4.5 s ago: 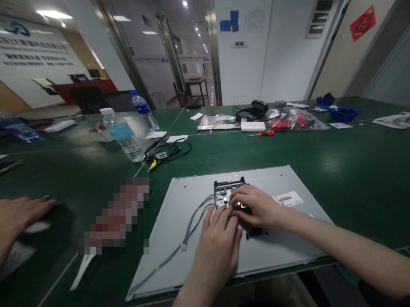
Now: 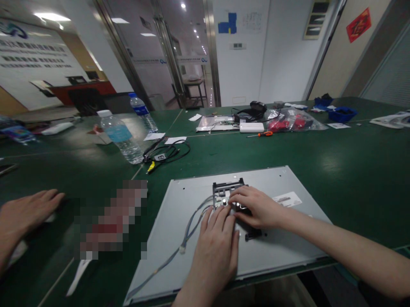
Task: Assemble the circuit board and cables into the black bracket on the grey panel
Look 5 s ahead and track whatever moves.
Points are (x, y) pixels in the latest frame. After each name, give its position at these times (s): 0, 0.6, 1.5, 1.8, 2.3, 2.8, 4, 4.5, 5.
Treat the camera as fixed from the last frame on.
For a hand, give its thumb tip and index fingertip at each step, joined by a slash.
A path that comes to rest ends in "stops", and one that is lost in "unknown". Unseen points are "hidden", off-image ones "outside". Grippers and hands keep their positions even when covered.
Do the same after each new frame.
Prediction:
white flat ribbon cable: (229, 205) (235, 226) (235, 227) (235, 226) (235, 226) (235, 227) (229, 205) stops
left hand: (235, 230)/(240, 221) (238, 230)/(240, 217) (239, 232)/(238, 214) (239, 231)/(237, 212) (239, 231)/(239, 218) (238, 231)/(240, 221) stops

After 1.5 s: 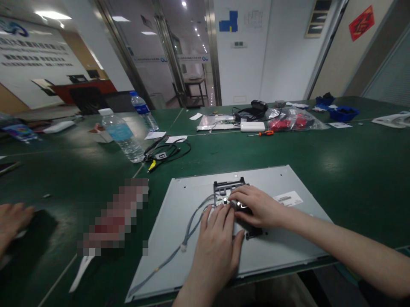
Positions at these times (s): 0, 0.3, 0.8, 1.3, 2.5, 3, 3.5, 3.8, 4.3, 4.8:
white flat ribbon cable: (236, 225) (237, 225) (236, 225) (237, 225) (230, 203) (231, 201) (230, 201) (229, 201) (231, 204) outside
left hand: (240, 230)/(239, 213) (240, 230)/(238, 211) (240, 229)/(240, 216) (239, 230)/(241, 220) (240, 231)/(242, 220) (241, 231)/(242, 219) (240, 230)/(242, 220) (239, 229)/(242, 223) (240, 230)/(242, 221) (239, 230)/(240, 215)
right hand: (239, 215)/(229, 204) (239, 216)/(231, 208) (239, 217)/(233, 212) (239, 216)/(232, 213) (239, 214)/(232, 212) (241, 215)/(230, 211) (240, 216)/(232, 212) (238, 216)/(232, 212) (238, 209)/(233, 208) (243, 198)/(238, 195)

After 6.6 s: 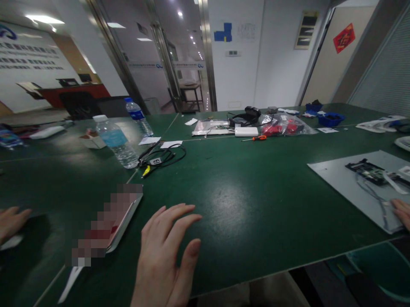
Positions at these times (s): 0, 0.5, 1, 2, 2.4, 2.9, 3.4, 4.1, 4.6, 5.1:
grey metal panel: (375, 186) (364, 188) (350, 191) (228, 230) stops
black bracket with circuit board: (373, 172) (373, 172) (373, 172) (373, 172) (226, 212) (225, 211) (227, 214) stops
white flat ribbon cable: (392, 182) (392, 182) (392, 182) (392, 182) (392, 182) (392, 182) (392, 182) (392, 182) (221, 221) (222, 220)
left hand: (195, 244)/(202, 222) (198, 240)/(204, 221) (202, 240)/(206, 221) (209, 223)/(210, 209) (212, 223)/(212, 209) (211, 223)/(214, 207) (212, 224)/(216, 208) (214, 227)/(217, 211) (222, 230)/(228, 212) (224, 233)/(227, 210)

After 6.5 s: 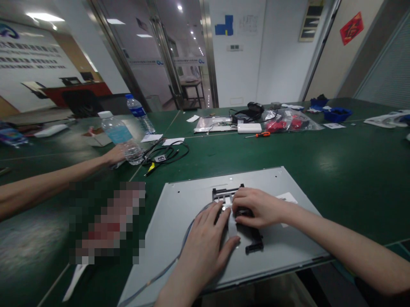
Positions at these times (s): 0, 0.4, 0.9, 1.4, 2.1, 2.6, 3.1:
left hand: (234, 235)/(234, 210) (235, 237)/(234, 209) (236, 238)/(233, 208) (230, 230)/(234, 212) (230, 234)/(235, 219) stops

